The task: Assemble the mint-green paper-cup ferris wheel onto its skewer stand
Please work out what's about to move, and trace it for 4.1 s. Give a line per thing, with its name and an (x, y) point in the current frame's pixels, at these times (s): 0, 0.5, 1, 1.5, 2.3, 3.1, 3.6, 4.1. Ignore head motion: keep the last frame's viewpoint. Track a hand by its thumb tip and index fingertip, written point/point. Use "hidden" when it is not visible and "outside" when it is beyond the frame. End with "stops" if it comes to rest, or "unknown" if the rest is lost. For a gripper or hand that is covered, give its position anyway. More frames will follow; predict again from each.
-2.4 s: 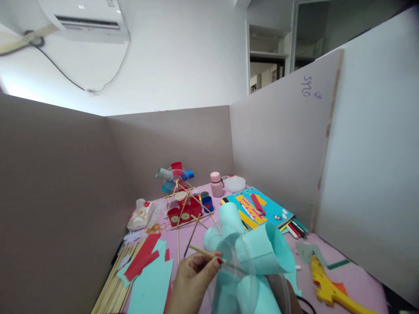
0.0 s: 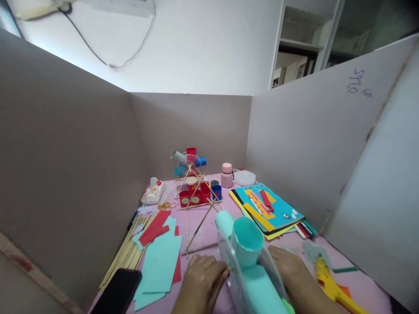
mint-green paper-cup ferris wheel with skewer axle: (251, 270) (249, 272) (246, 270) (243, 272) (246, 278) (229, 266) (234, 265) (239, 264)
left hand: (226, 272)/(228, 279) (226, 275)/(228, 281) (226, 275)/(225, 283) (222, 274)/(222, 280) (223, 280)/(224, 287) (217, 274)/(219, 278) unknown
right hand: (265, 274)/(261, 282) (266, 279)/(261, 284) (264, 280)/(259, 280) (263, 277)/(262, 284) (265, 281)/(261, 288) (291, 254)/(281, 251) (280, 251)/(268, 247) (271, 243)/(265, 252)

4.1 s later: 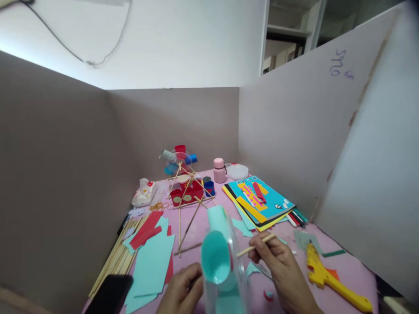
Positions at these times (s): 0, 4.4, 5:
mint-green paper-cup ferris wheel with skewer axle: (223, 264) (175, 184) (180, 186)
right hand: (255, 239)/(251, 249) (239, 213)/(234, 208) (209, 177)/(208, 186)

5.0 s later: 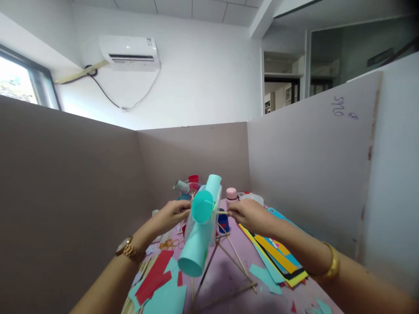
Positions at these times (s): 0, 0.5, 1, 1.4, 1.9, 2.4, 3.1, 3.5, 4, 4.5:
mint-green paper-cup ferris wheel with skewer axle: (202, 222) (204, 207) (207, 204) (203, 205) (205, 207) (207, 206) (210, 210) (209, 214) (208, 217) (210, 220)
left hand: (195, 212)/(199, 216) (169, 200)/(169, 196) (204, 235)/(206, 236) (211, 222)/(215, 217) (213, 219)/(216, 219) (214, 215)/(218, 222) (213, 214)/(217, 220) (213, 219)/(217, 223) (213, 223)/(217, 227) (215, 226)/(218, 232)
right hand: (230, 212)/(231, 223) (222, 213)/(221, 220) (214, 209)/(214, 215) (213, 209)/(212, 214) (214, 217)/(213, 222) (210, 226)/(211, 227) (218, 224)/(219, 229) (231, 229)/(233, 236) (232, 234)/(236, 242) (233, 239)/(234, 246)

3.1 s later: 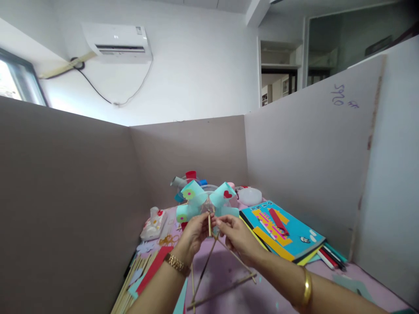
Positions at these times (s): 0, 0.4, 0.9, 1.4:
mint-green paper-cup ferris wheel with skewer axle: (207, 206) (206, 210) (206, 213) (208, 216)
left hand: (211, 210)/(215, 215) (211, 214)/(214, 219) (211, 218)/(215, 222) (213, 221)/(216, 227)
right hand: (216, 220)/(217, 225) (229, 224)/(231, 231) (230, 229)/(234, 236) (231, 234)/(232, 240)

